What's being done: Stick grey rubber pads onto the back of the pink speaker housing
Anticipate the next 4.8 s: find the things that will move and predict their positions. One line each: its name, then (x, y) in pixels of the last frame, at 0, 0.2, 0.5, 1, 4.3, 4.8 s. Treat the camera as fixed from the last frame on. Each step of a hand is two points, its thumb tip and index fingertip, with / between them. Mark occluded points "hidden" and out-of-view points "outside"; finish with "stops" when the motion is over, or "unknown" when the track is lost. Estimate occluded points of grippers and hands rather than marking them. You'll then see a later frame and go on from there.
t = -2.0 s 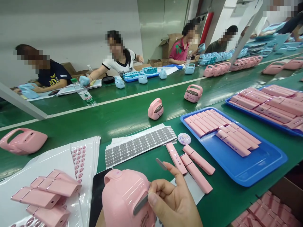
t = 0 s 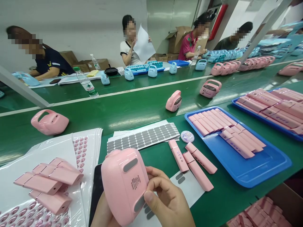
pink speaker housing: (125, 185) (125, 185) (131, 183) (129, 155) (155, 106) (155, 106)
pink speaker housing: (51, 122) (51, 122) (51, 122) (51, 122) (137, 203) (129, 195)
partly used white sheet of grey pads: (180, 189) (180, 189) (180, 189) (164, 203) (181, 190) (181, 190)
grey oval rubber pad: (130, 165) (130, 164) (134, 160) (136, 137) hidden hidden
grey oval rubber pad: (139, 204) (139, 204) (141, 201) (135, 158) hidden hidden
grey oval rubber pad: hidden hidden hidden hidden (150, 204) (137, 183)
grey oval rubber pad: hidden hidden hidden hidden (169, 172) (162, 181)
left hand: (131, 183)/(122, 164) (137, 187)/(128, 165) (132, 171)/(135, 162) (125, 164)/(124, 153) unknown
right hand: (144, 187)/(146, 195) (144, 188)/(146, 195) (149, 183)/(146, 164) (178, 181)/(173, 175) (156, 193)/(171, 171) (165, 177)/(163, 173)

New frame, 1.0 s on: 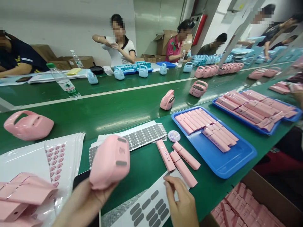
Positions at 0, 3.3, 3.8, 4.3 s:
pink speaker housing: (110, 161) (137, 108) stops
pink speaker housing: (29, 126) (111, 226) (100, 214) (93, 205)
partly used white sheet of grey pads: (151, 207) (165, 192) stops
grey oval rubber pad: hidden (133, 212) (120, 192) (109, 175)
grey oval rubber pad: hidden (154, 175) (147, 186) hidden
right hand: (165, 182)/(161, 176) (138, 200)/(157, 173) (149, 181)/(148, 176) (132, 201)/(132, 203)

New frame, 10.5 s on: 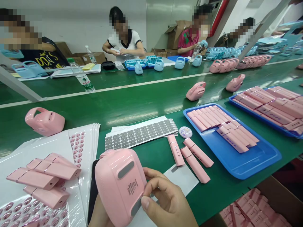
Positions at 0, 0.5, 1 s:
pink speaker housing: (121, 186) (125, 181) (131, 182)
grey oval rubber pad: (125, 170) (125, 158) (131, 159)
grey oval rubber pad: (136, 206) (133, 197) (139, 197)
right hand: (140, 198)/(145, 198) (140, 189)/(141, 173) (134, 200)/(143, 160)

